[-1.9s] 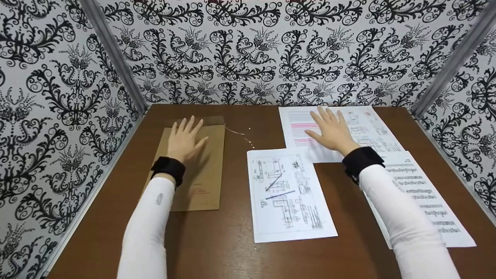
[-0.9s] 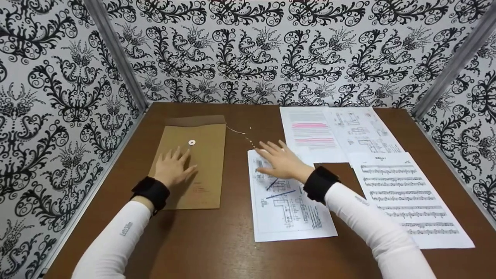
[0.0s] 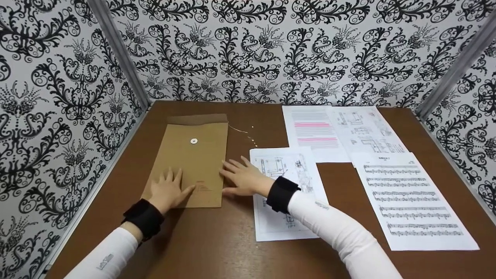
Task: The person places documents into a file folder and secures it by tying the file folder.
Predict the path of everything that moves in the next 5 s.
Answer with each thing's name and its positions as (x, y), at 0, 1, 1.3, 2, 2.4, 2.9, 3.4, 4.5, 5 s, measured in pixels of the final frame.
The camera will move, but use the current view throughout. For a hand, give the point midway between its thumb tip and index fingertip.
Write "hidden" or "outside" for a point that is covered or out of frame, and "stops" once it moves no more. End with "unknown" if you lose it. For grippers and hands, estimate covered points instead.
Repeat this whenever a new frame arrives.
brown string-tie file envelope: (191, 161) (191, 161) (191, 163) (192, 165) (194, 166) (195, 169) (195, 170) (193, 172) (191, 173)
left hand: (188, 180) (181, 188) (180, 188) (177, 187) (177, 185) (178, 184) (179, 183) (173, 185) (171, 181)
right hand: (222, 183) (219, 184) (218, 186) (216, 194) (214, 197) (213, 202) (214, 200) (231, 174) (228, 179)

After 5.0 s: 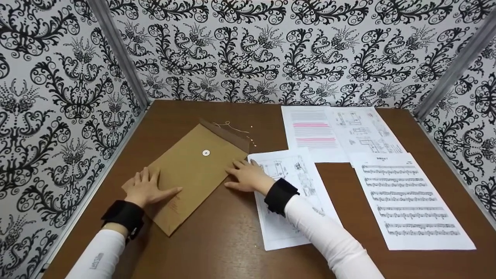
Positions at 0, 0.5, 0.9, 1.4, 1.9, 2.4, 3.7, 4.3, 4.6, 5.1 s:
brown string-tie file envelope: (190, 172) (188, 171) (188, 168) (190, 164) (190, 162) (190, 161) (187, 166) stops
technical drawing sheets with blue lines: (294, 196) (300, 200) (304, 204) (307, 207) stops
left hand: (170, 180) (170, 173) (172, 168) (177, 160) (183, 153) stops
right hand: (227, 178) (223, 184) (223, 188) (223, 191) (222, 194) (220, 199) (245, 165) (240, 179) stops

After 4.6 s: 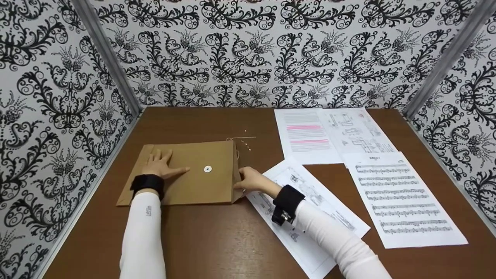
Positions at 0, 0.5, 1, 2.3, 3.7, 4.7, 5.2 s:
brown string-tie file envelope: (181, 174) (181, 173) (182, 173) (187, 168) (186, 167) (189, 164) (190, 163)
left hand: (179, 161) (180, 162) (180, 161) (197, 150) (212, 149) (215, 154) (210, 148)
right hand: (236, 187) (236, 185) (234, 178) (237, 167) (233, 167) (228, 157) (229, 159)

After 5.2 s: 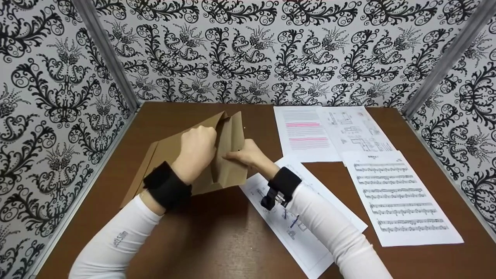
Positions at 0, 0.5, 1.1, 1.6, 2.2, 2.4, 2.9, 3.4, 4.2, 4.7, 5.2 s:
brown string-tie file envelope: (188, 160) (187, 159) (183, 166) (180, 175) stops
left hand: (209, 145) (203, 140) (209, 153) (214, 164) (219, 167) (222, 170) (228, 174) (230, 179) (246, 193) (270, 213) (270, 217)
right hand: (228, 156) (231, 157) (225, 161) (229, 170) (231, 172) (235, 171) (241, 172) (240, 169) (274, 174) (299, 175) (315, 177)

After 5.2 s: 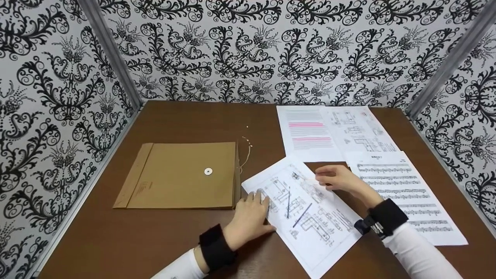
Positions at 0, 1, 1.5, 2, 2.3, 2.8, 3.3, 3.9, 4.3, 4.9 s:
technical drawing sheets with blue lines: (303, 210) (304, 210) (305, 208) (306, 206) (307, 205) (311, 200) (303, 200) (294, 198) (288, 193) (275, 176)
left hand: (273, 216) (274, 220) (273, 219) (273, 220) (276, 216) (271, 196) (256, 170) (252, 170) (247, 165) (233, 156)
right hand: (318, 177) (325, 181) (323, 191) (324, 194) (326, 190) (332, 186) (322, 184) (312, 181) (312, 182) (321, 172)

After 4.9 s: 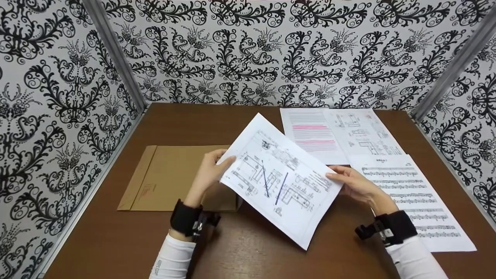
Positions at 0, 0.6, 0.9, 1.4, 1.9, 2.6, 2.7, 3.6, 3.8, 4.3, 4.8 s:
technical drawing sheets with blue lines: (279, 179) (274, 162) (276, 160) (280, 157) (283, 156) (284, 167) (285, 167) (291, 175) (291, 175) (290, 180) (289, 180)
left hand: (237, 159) (228, 151) (230, 152) (233, 155) (232, 162) (233, 174) (235, 174) (236, 178) (236, 179) (236, 181) (235, 183)
right hand: (325, 176) (312, 175) (310, 171) (317, 163) (320, 160) (320, 165) (321, 165) (326, 170) (326, 172) (323, 172) (322, 175)

